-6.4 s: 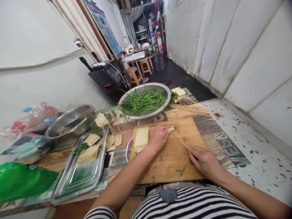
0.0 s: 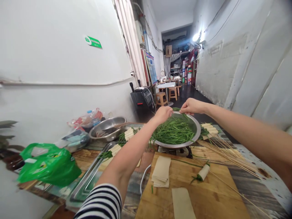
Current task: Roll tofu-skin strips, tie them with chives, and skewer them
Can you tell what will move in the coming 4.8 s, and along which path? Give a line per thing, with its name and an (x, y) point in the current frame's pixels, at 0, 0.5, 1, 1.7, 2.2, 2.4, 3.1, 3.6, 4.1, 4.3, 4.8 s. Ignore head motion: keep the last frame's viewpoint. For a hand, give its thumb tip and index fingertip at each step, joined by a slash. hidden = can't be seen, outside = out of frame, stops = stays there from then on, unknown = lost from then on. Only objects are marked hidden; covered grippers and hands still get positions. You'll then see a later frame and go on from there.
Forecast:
small bunch of chives: (176, 109) (176, 111) (179, 120) (179, 124) (180, 130) (182, 130) (172, 186) (178, 199) (185, 210) stops
left hand: (171, 110)/(172, 115) (173, 111)/(176, 116) (180, 120)/(180, 126) (178, 129)/(177, 134) (176, 123)/(185, 125) (179, 122)/(188, 123) (195, 184)/(185, 181) (191, 198)/(189, 198) (182, 218)/outside outside outside
right hand: (179, 113)/(183, 115) (173, 114)/(176, 116) (176, 123)/(183, 123) (183, 118)/(183, 120) (185, 119)/(185, 123) (187, 138)/(185, 140) (189, 180)/(181, 176) (189, 197)/(186, 200) (192, 212)/outside outside unknown

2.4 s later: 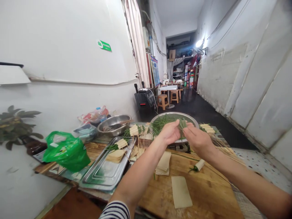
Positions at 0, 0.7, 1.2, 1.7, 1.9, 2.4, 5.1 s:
tofu-skin strip: (181, 192) (181, 192) (181, 192) (181, 192) (181, 192) (181, 192) (179, 182)
small bunch of chives: (182, 126) (172, 171) (177, 184) (182, 194) (182, 195) (182, 195) (180, 189)
left hand: (180, 120)/(187, 120) (191, 168)/(183, 168) (187, 182)/(186, 183) (179, 200)/(183, 204) (179, 205)/(184, 204) (181, 202)/(183, 204) (177, 202)/(180, 197)
right hand: (186, 132)/(184, 135) (186, 166)/(180, 164) (186, 181)/(183, 185) (188, 195)/(184, 202) (188, 203)/(185, 204) unknown

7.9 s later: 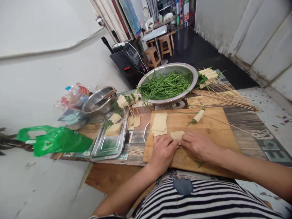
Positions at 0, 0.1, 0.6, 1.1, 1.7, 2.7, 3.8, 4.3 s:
tofu-skin roll with chives: (199, 116) (199, 116) (199, 116) (199, 116) (199, 116) (199, 116) (193, 147) (192, 146)
bamboo skewer: (225, 124) (225, 124) (225, 124) (225, 124) (225, 124) (225, 124) (201, 148) (201, 147)
tofu-skin strip: (177, 137) (177, 137) (177, 135) (177, 135) (178, 135) (180, 130) stops
left hand: (178, 145)/(179, 143) (178, 146)/(179, 144) (179, 143)/(177, 144) (179, 140)/(176, 142) (178, 138)/(176, 139) (178, 133)/(176, 133) stops
right hand: (182, 143)/(183, 145) (182, 143)/(185, 146) (180, 140)/(185, 144) (181, 141)/(182, 143) (182, 136)/(184, 139) (209, 119)/(207, 120) (210, 154)/(203, 149) (208, 154)/(203, 151)

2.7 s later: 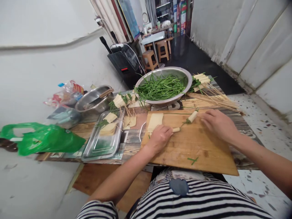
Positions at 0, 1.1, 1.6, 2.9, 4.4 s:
tofu-skin roll with chives: (193, 117) (187, 145) (186, 145) (190, 119) (196, 118)
bamboo skewer: (217, 123) (194, 145) (194, 145) (200, 123) hidden
tofu-skin strip: (175, 130) (176, 128) (176, 128) (187, 115) (192, 116)
left hand: (173, 133)/(171, 133) (174, 131)/(172, 134) (174, 131)/(172, 134) (190, 123)/(189, 119) (157, 137)/(161, 131)
right hand: (202, 120)/(200, 121) (202, 152)/(196, 148) (201, 152)/(196, 150) (204, 126)/(199, 126) (166, 85)/(167, 82)

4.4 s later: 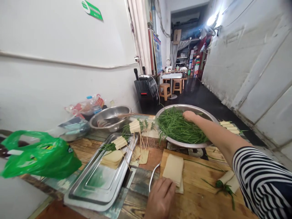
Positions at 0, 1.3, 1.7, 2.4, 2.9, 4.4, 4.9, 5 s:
small bunch of chives: hidden (188, 114) (190, 111) (191, 103) (192, 109) (199, 120) stops
left hand: (171, 192)/(177, 183) (182, 131)/(185, 124) (184, 114)/(186, 114) unknown
right hand: (183, 119)/(184, 116) (192, 115)/(194, 118) (194, 113)/(198, 116) (187, 105)/(189, 106) (193, 103)/(198, 104) (201, 121)/(200, 123) (205, 121)/(208, 127) (206, 120)/(209, 128)

